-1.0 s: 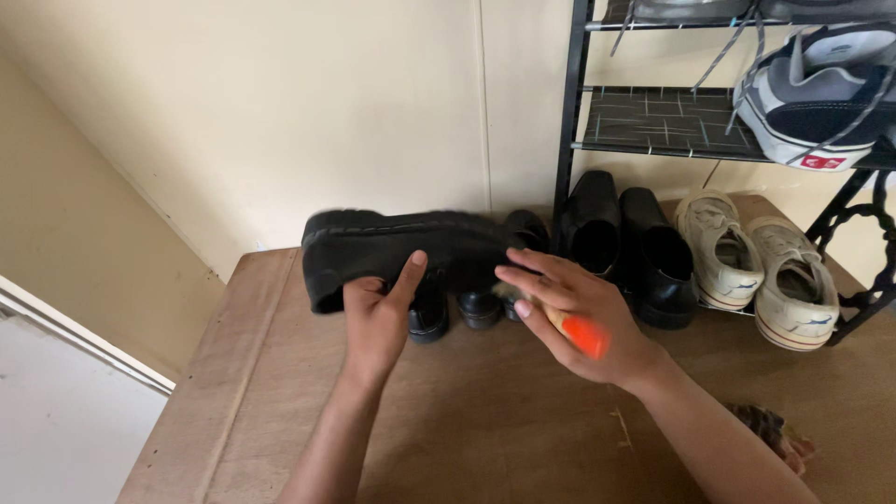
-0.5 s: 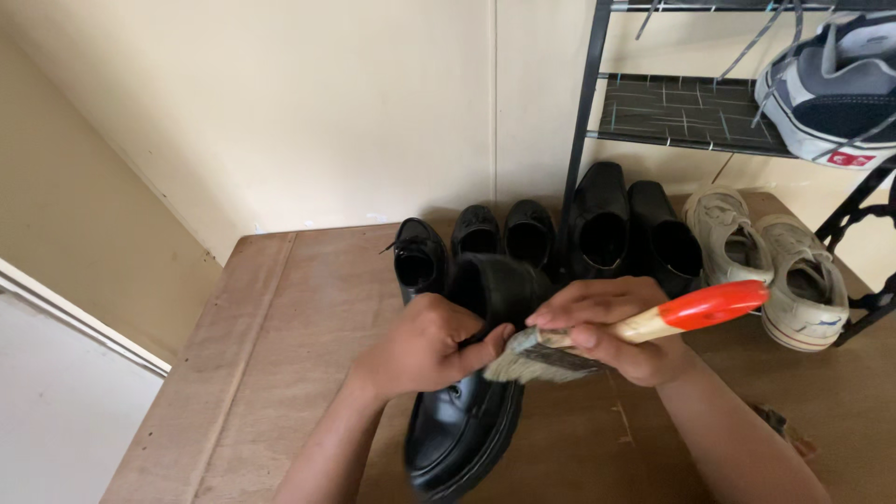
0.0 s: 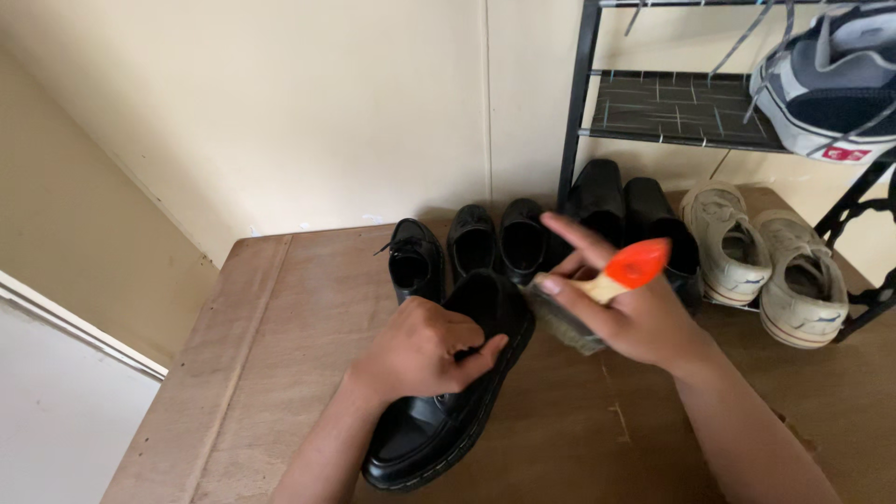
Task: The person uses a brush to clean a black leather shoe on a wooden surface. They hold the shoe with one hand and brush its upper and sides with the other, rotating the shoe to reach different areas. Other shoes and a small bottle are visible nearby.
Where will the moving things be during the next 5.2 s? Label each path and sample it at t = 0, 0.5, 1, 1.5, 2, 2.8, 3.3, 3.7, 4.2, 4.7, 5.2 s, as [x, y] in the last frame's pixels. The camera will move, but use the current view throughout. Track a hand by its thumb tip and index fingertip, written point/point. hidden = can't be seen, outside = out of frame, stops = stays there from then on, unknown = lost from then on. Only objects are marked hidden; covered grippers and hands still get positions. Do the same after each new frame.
black leather lace-up shoe: [448, 385] [411, 416] [381, 387] [377, 371] [384, 374] [414, 354] [408, 381] [399, 397] stops
paintbrush with orange-tipped handle: [595, 294] [527, 342] [503, 370] [489, 359] [486, 353] [472, 327] [452, 323] [434, 337] [462, 382] [375, 309] [402, 343]
left hand: [499, 343]/[457, 362] [468, 395]/[432, 400] [425, 419]/[396, 398] [420, 377]/[406, 369] [406, 344]/[402, 326] [398, 356]/[418, 331] [402, 408]/[409, 388] [392, 418]/[364, 337] [385, 404]/[402, 373] [385, 394]/[338, 321] [392, 401]/[336, 336]
right hand: [554, 288]/[548, 224] [513, 350]/[474, 288] [460, 350]/[460, 306] [461, 343]/[458, 324] [465, 342]/[463, 307] [467, 327]/[453, 302] [450, 312]/[443, 287] [410, 383]/[387, 345] [441, 429]/[412, 395] [359, 327]/[342, 297] [370, 355]/[353, 318]

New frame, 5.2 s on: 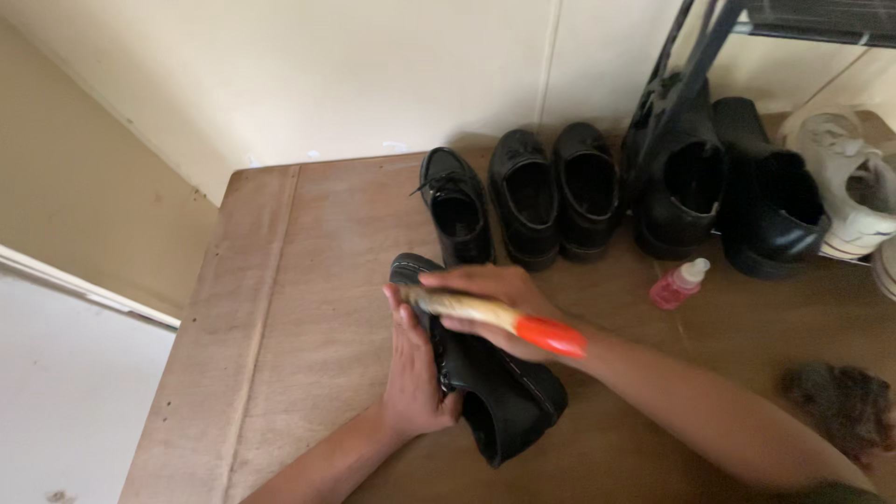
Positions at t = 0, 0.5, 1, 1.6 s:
paintbrush with orange-tipped handle: [483, 312] [603, 439] [527, 288] [553, 318]
left hand: [460, 371]/[401, 304] [464, 371]/[475, 323] [463, 377]/[429, 300] [463, 371]/[478, 325]
right hand: [443, 326]/[421, 283] [568, 471]/[527, 421] [503, 332]/[485, 256] [547, 325]/[536, 288]

